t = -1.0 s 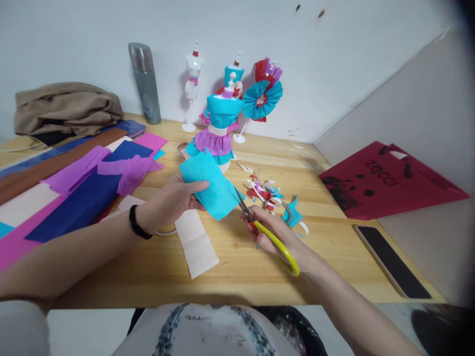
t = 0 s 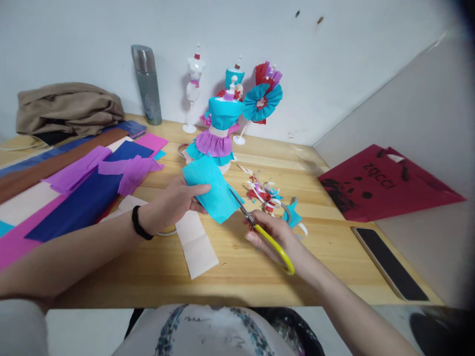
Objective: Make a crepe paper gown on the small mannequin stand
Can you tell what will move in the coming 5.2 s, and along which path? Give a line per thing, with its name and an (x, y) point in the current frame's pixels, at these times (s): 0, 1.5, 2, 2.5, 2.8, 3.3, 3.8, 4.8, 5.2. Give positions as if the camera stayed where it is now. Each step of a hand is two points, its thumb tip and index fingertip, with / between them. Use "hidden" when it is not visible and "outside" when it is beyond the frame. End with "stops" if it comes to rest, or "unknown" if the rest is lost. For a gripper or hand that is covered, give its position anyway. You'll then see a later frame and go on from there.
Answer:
teal crepe paper piece: (212, 189) (210, 186) (195, 166) (199, 168) (200, 172) (199, 169) (200, 168) (209, 183) (210, 186)
yellow and red scissors: (260, 231) (258, 222) (250, 201) (250, 202) (250, 199) (250, 201) stops
left hand: (219, 185)/(215, 190) (219, 184)/(219, 180) (200, 161)/(204, 155) (204, 165)/(206, 160) (208, 169)/(210, 164) (206, 166)/(206, 161) (205, 167)/(206, 160) (217, 180)/(215, 179) (218, 182)/(212, 184)
right hand: (244, 234)/(248, 231) (243, 222)/(240, 223) (232, 204)/(233, 206) (228, 204)/(235, 207) (240, 202)/(231, 207) (236, 204)/(235, 210) (229, 200)/(237, 208) (233, 204)/(224, 207) (231, 203)/(225, 206)

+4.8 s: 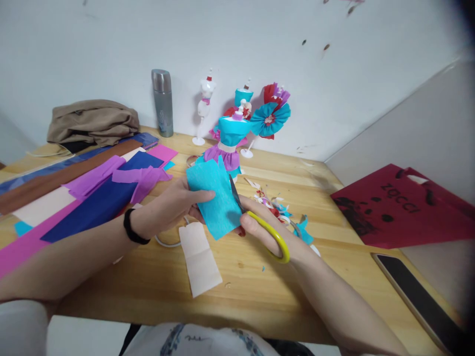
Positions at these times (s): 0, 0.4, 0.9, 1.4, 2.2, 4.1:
teal crepe paper piece: (216, 197) (217, 200) (216, 200) (217, 201) (221, 211) (222, 218)
left hand: (224, 194)/(222, 193) (225, 197)/(219, 198) (223, 195)/(220, 195) (221, 197)/(221, 195) (227, 208)/(229, 208) (228, 214)/(230, 213)
right hand: (240, 221)/(231, 222) (237, 219)/(231, 221) (233, 216)/(240, 227) (241, 217)/(241, 228) (236, 216)/(236, 226) (233, 215)/(233, 225)

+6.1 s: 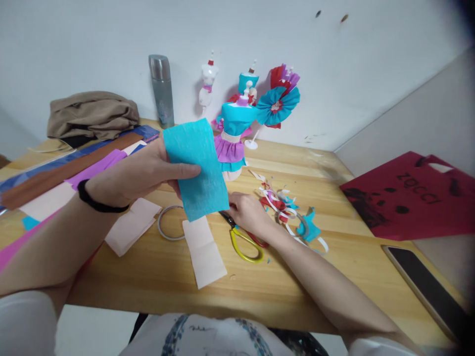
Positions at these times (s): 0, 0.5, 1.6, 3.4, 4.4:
teal crepe paper piece: (197, 169) (212, 185) (206, 249) (230, 213) (221, 194)
pale pink crepe paper piece: (204, 252) (204, 252) (204, 252) (211, 221) (200, 200)
thin teal paper offcut: (235, 204) (248, 199) (243, 203) hidden hidden
left hand: (206, 171)/(208, 163) (218, 188)/(217, 182) (196, 227)/(183, 218) (229, 196)/(217, 205) (229, 186)/(228, 189)
right hand: (228, 206)/(227, 210) (254, 186)/(247, 192) (214, 243)/(229, 247) (228, 197)/(234, 196) (223, 184)/(229, 189)

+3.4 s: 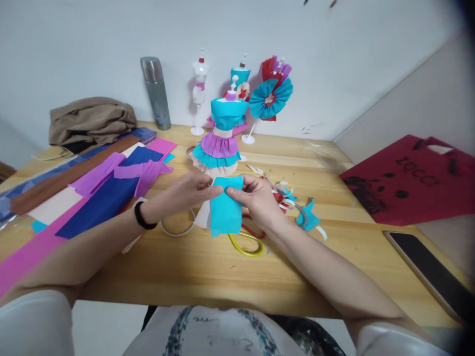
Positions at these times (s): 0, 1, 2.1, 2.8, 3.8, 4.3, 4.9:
teal crepe paper piece: (226, 207) (216, 189) (216, 197) (238, 231) (235, 196) (231, 194) (228, 198)
pale pink crepe paper piece: (204, 213) (192, 193) (194, 170) (198, 230) hidden hidden (220, 160)
purple crepe paper piece: hidden hidden (147, 174) (196, 173) (214, 196) (216, 192) (216, 193)
left hand: (224, 190)/(214, 200) (223, 180)/(223, 184) (151, 166)/(144, 165) (198, 157)/(189, 163) (219, 172)/(204, 179) (221, 182)/(208, 187) (217, 180)/(206, 186)
right hand: (223, 191)/(229, 190) (217, 178)/(224, 184) (221, 185)/(223, 191) (234, 187)/(230, 196) (225, 178)/(234, 187) (225, 180)/(231, 188) (230, 178)/(230, 179)

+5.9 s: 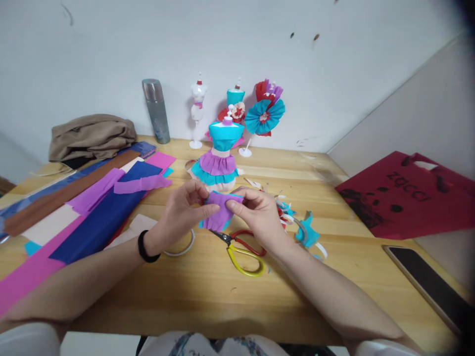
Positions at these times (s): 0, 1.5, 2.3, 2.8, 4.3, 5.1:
teal crepe paper piece: (225, 220) (212, 253) (211, 248) (208, 239) (240, 215) (226, 199)
pale pink crepe paper piece: hidden hidden hidden hidden (225, 223) (204, 230)
purple crepe paper piece: (217, 212) (206, 238) (205, 234) (209, 221) (221, 209) hidden
left hand: (221, 209)/(207, 198) (224, 213)/(212, 221) (219, 212)/(209, 219) (218, 217)/(216, 219) (210, 220)/(217, 198) (225, 217)/(221, 215)
right hand: (224, 203)/(230, 207) (222, 206)/(219, 212) (217, 211)/(213, 213) (225, 203)/(221, 198) (234, 227)/(233, 233) (224, 206)/(229, 207)

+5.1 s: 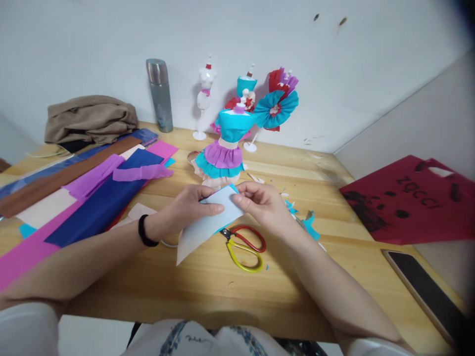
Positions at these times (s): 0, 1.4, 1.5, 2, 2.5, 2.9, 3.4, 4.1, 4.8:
teal crepe paper piece: (231, 193) (222, 202) (222, 202) (234, 192) (235, 236) (241, 285) (220, 257) (191, 220) (205, 226)
pale pink crepe paper piece: (206, 222) (201, 232) (201, 232) (206, 226) (217, 241) (224, 285) (202, 258) (172, 219) (186, 226)
purple crepe paper piece: hidden (215, 196) (214, 196) (213, 214) (211, 230) (210, 243) hidden hidden hidden
thin tape roll: (173, 233) (173, 233) (173, 233) (173, 233) (173, 233) (169, 220) (176, 198) hidden hidden
left hand: (228, 211)/(224, 209) (222, 205)/(216, 215) (222, 206)/(214, 215) (226, 211)/(221, 214) (198, 213)/(194, 218) (170, 201)/(169, 208) (168, 183)/(170, 187) (187, 208)/(184, 213) (198, 209)/(189, 208)
right hand: (229, 199)/(233, 201) (221, 205)/(227, 216) (222, 205)/(225, 213) (227, 201)/(232, 205) (228, 215)/(233, 219) (221, 249)/(214, 254) unknown

